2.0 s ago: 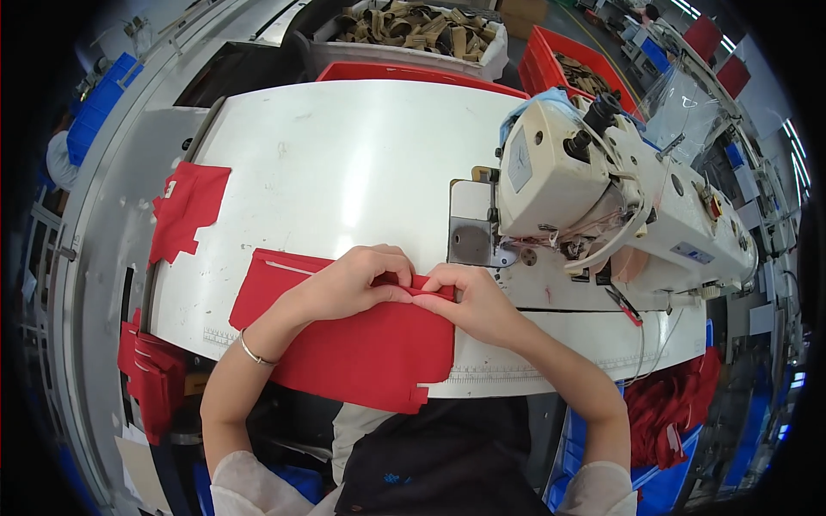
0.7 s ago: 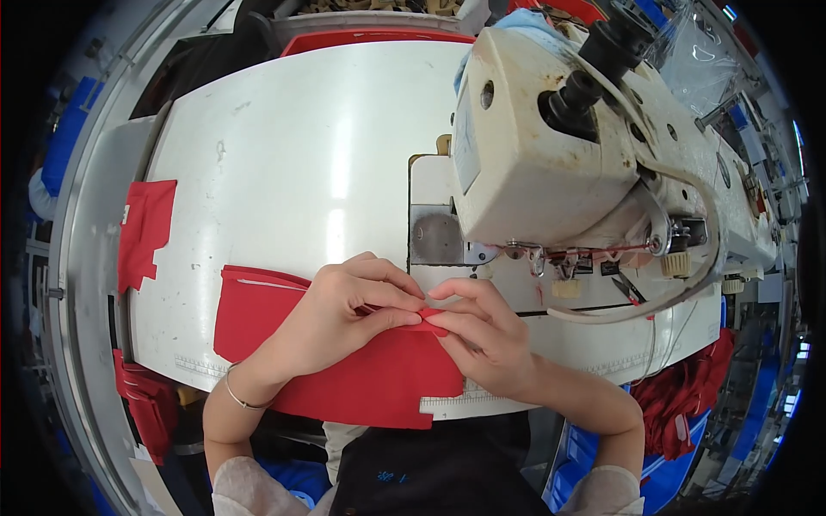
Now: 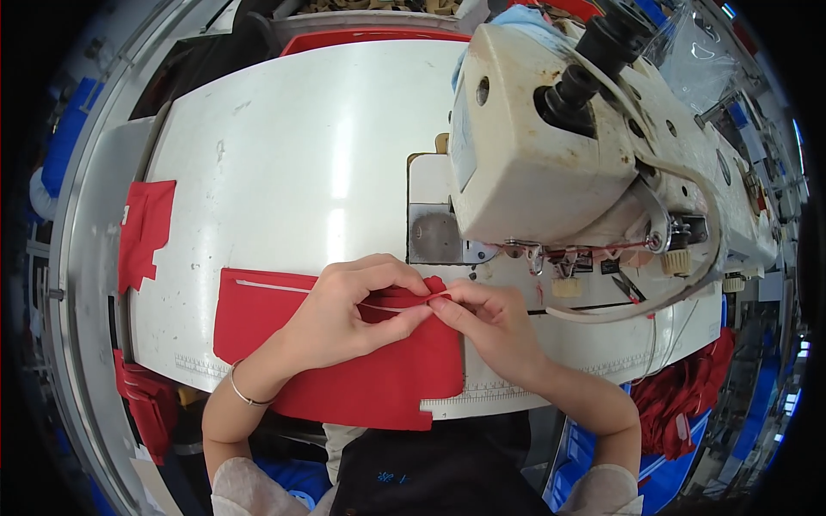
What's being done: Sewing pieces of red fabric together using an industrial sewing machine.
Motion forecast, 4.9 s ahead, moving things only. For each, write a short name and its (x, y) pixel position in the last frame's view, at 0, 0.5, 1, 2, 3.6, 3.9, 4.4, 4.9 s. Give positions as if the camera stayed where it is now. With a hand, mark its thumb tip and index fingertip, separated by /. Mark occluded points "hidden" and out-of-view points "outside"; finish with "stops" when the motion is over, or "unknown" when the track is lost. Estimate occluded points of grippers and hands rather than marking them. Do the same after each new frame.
red fabric pouch with white zipper: (336, 355) (345, 343) (343, 324) (351, 321) (362, 305) (366, 293) stops
left hand: (407, 302)/(419, 298) (434, 291)/(428, 284) (437, 291)/(443, 279) (441, 291)/(434, 287) (450, 263)/(449, 251) unknown
right hand: (437, 311)/(425, 315) (444, 315)/(444, 310) (469, 343)/(468, 320) (475, 352)/(460, 320) (485, 318)/(472, 292) (478, 302)/(455, 277) (487, 294)/(466, 275) (490, 286)/(469, 268)

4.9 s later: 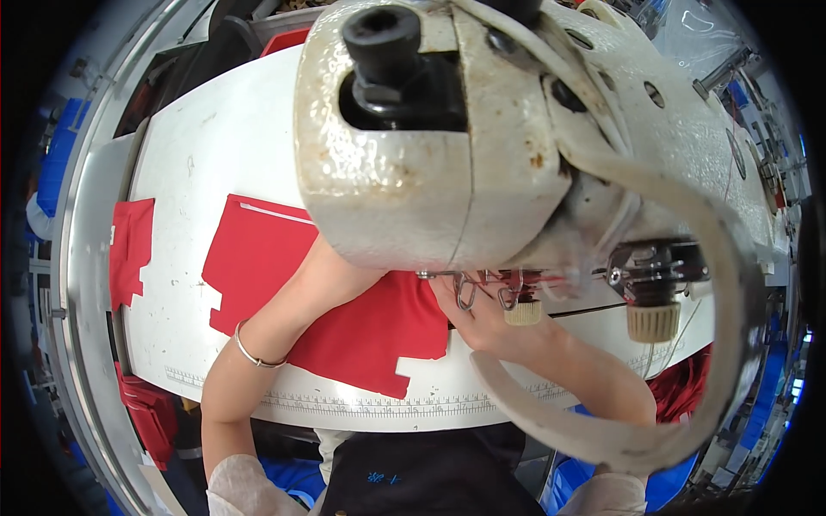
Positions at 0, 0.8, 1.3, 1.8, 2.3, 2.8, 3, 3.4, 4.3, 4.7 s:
red fabric pouch with white zipper: (328, 302) (320, 304) (323, 294) (319, 280) (320, 275) (316, 275) (321, 272) (331, 272) (321, 274) (321, 274)
black care label: hidden hidden hidden hidden hidden hidden hidden hidden (593, 252) (452, 382)
right hand: (463, 292)/(437, 274) (452, 346)/(436, 318) (457, 348)/(440, 331) (450, 310)/(432, 299) (455, 306)/(439, 291) (459, 305)/(443, 282) (462, 305)/(446, 284) (459, 325)/(444, 310) (599, 255)/(598, 243) (513, 407)/(507, 388)

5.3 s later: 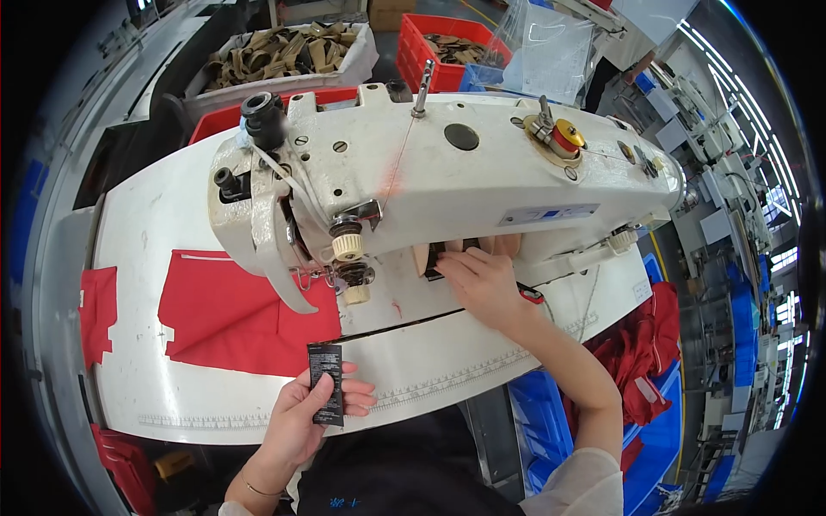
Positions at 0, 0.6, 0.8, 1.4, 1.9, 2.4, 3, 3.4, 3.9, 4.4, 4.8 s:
red fabric pouch with white zipper: (245, 316) (245, 316) (245, 316) (245, 316) (245, 316) (245, 316) (249, 315) (247, 313) (247, 316) (245, 321) (224, 342)
black care label: (325, 383) (325, 361) (320, 395) (322, 405) (324, 409) (311, 405) (299, 314) (295, 337) hidden hidden hidden
black barcode label: (435, 262) (330, 384) (313, 405) (316, 408) (320, 410) (307, 406) (298, 314) (293, 335) hidden hidden hidden
left hand: (326, 368)/(349, 369) (322, 379)/(347, 372) (311, 399)/(332, 402) (320, 413)/(330, 416) (325, 412)/(337, 411) (316, 406)/(325, 418) (279, 272)/(286, 244) (266, 301)/(279, 280) (302, 316)/(306, 305) (304, 320)/(313, 311) (302, 327)/(310, 317)
right hand: (451, 275)/(443, 263) (348, 429)/(337, 417) (348, 425)/(323, 384) (341, 437)/(327, 371) (344, 442)/(333, 383) (362, 412)/(341, 403) (360, 338)/(339, 318) (357, 348)/(327, 338) (365, 339)/(340, 331) (357, 342)/(339, 323) (370, 352)/(354, 341)

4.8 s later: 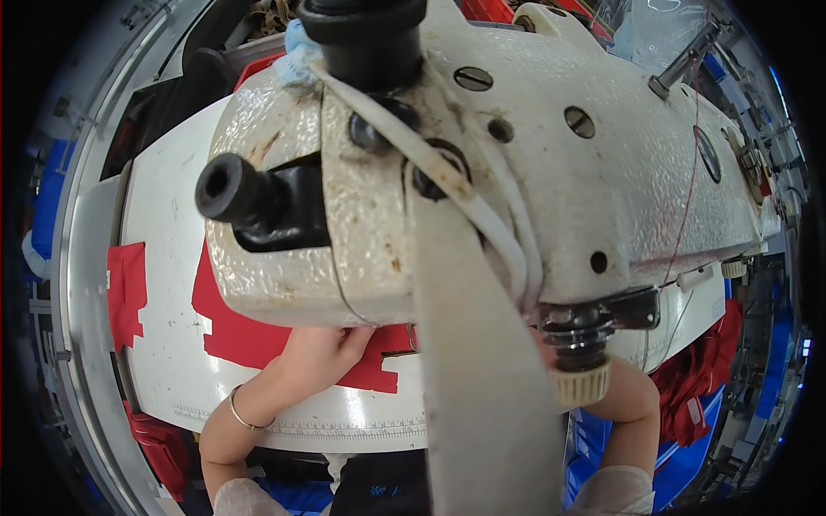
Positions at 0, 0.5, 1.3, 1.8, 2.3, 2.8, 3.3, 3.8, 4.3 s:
red fabric pouch with white zipper: (271, 335) (268, 337) (266, 336) (266, 337) (269, 344) (275, 337) (288, 302) (279, 323) (280, 320)
left hand: (369, 324)/(380, 311) (370, 326)/(379, 312) (371, 323)/(381, 306) (376, 325)/(383, 307) (374, 340)/(387, 326) (380, 340)/(394, 320) (384, 335)/(396, 312) (381, 347)/(395, 319) (369, 356)/(399, 323)
right hand: (445, 348)/(428, 336) (443, 341)/(419, 321) (440, 349)/(425, 331) (442, 353)/(434, 341) (454, 364)/(461, 358) (446, 336)/(447, 327) (454, 327)/(441, 309) (462, 358)/(472, 358) (453, 351)/(445, 349)

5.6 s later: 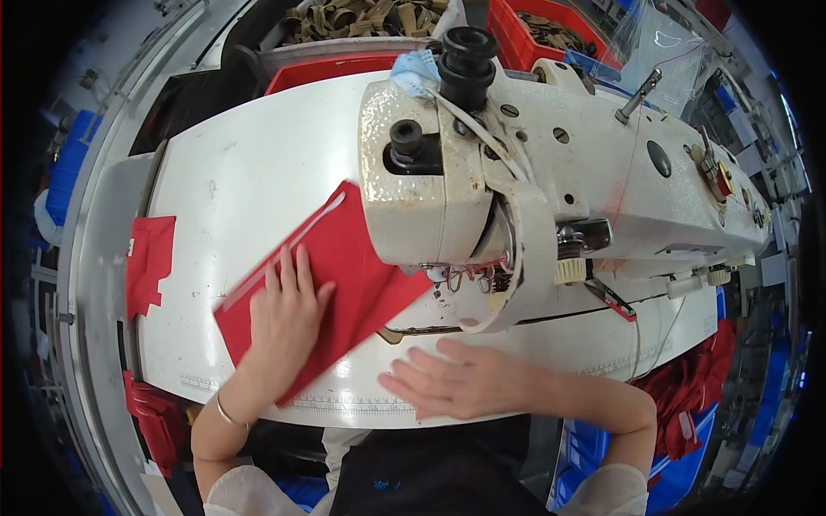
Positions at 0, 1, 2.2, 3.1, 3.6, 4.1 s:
red fabric pouch with white zipper: (329, 286) (363, 366) (369, 354) (373, 351) (373, 355) (368, 340)
left hand: (326, 290)/(302, 250) (417, 307)/(412, 278) (403, 313)/(410, 292) (398, 301)/(405, 289) (398, 297)/(407, 286) (412, 462)/(417, 433)
right hand: (428, 398)/(398, 369) (445, 357)/(433, 345) (450, 343)/(429, 315) (449, 331)/(424, 298) (456, 338)/(441, 321) (445, 444)/(424, 430)

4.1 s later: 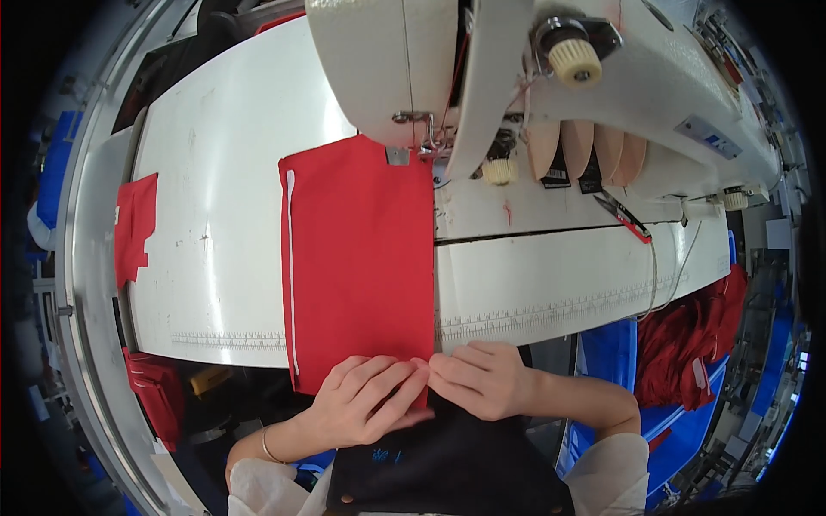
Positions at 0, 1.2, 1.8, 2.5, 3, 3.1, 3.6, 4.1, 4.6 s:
red fabric pouch with white zipper: (359, 264) (356, 280) (360, 278) (367, 256) (348, 216) (337, 211) (316, 170) (308, 128) (313, 115)
left hand: (414, 406)/(418, 370) (375, 410)/(385, 397) (398, 420)/(398, 438) (426, 269)/(418, 208) (424, 274)/(418, 221) (423, 278)/(418, 227) (390, 270)/(415, 235) (374, 212)/(391, 196) (369, 194)/(383, 182)
right hand: (451, 383)/(426, 365) (434, 395)/(416, 380) (447, 422)/(431, 403) (469, 387)/(458, 366) (465, 322)/(454, 307) (469, 306)/(452, 292) (469, 255)/(446, 240) (480, 231)/(464, 215) (461, 244)/(453, 225)

